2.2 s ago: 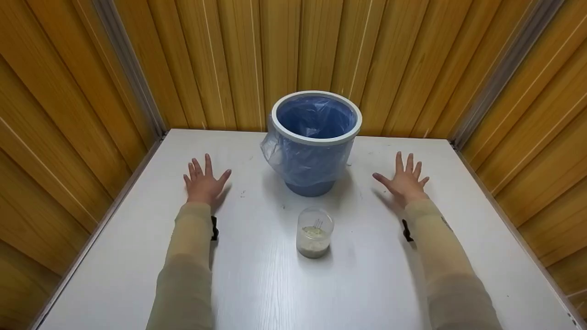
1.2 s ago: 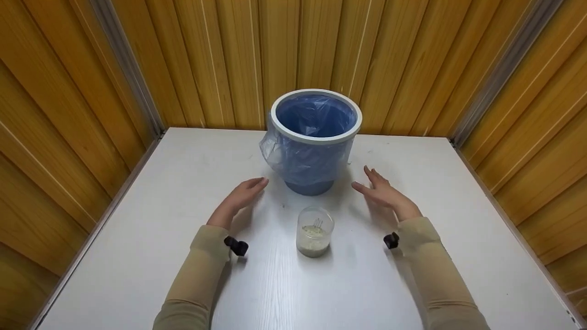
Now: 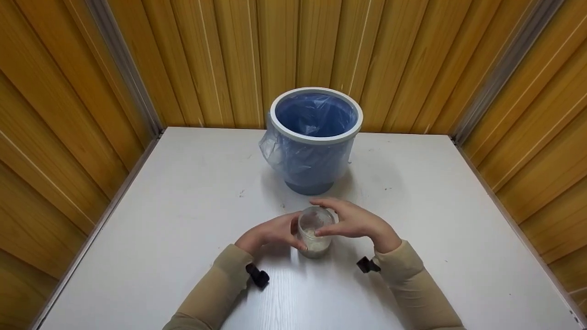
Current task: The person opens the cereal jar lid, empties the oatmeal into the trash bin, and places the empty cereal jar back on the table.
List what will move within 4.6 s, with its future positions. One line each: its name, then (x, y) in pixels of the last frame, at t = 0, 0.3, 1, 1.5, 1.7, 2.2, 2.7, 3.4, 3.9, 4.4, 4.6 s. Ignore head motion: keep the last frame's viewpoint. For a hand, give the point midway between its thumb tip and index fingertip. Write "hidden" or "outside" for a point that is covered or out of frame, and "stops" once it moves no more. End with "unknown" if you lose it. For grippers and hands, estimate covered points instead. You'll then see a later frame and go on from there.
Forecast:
clear plastic cereal jar: (315, 236) (315, 236) (312, 217) stops
clear round jar lid: (316, 221) (316, 223) (325, 207) stops
left hand: (318, 236) (319, 237) (322, 220) (323, 217) (323, 217) (321, 218) (319, 219) stops
right hand: (318, 221) (315, 229) (322, 210) (325, 199) (324, 198) (321, 199) (317, 203) (321, 194) (321, 201) (318, 205) (318, 206)

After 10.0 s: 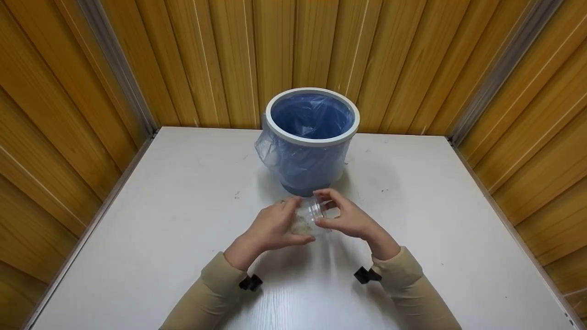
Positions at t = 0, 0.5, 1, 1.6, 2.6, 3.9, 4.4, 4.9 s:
clear plastic cereal jar: (305, 219) (304, 218) (304, 219) (304, 219) (305, 218) (284, 197) (274, 172) (266, 134)
clear round jar lid: (318, 211) (318, 211) (319, 212) (320, 211) (324, 210) (353, 198) (365, 199) (369, 201)
left hand: (312, 222) (312, 222) (313, 222) (313, 223) (313, 222) (290, 200) (280, 173) (271, 134)
right hand: (319, 211) (319, 213) (320, 214) (322, 216) (325, 213) (351, 202) (362, 201) (367, 201)

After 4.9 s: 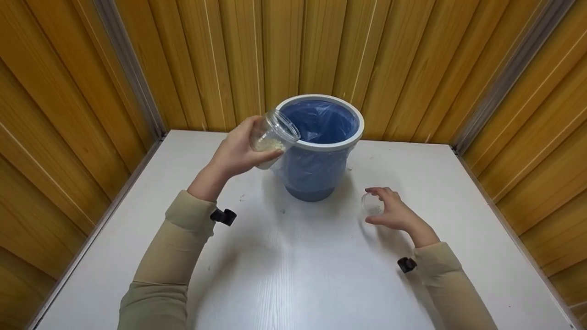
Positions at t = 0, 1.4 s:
clear plastic cereal jar: (272, 138) (277, 106)
left hand: (278, 139) (285, 107)

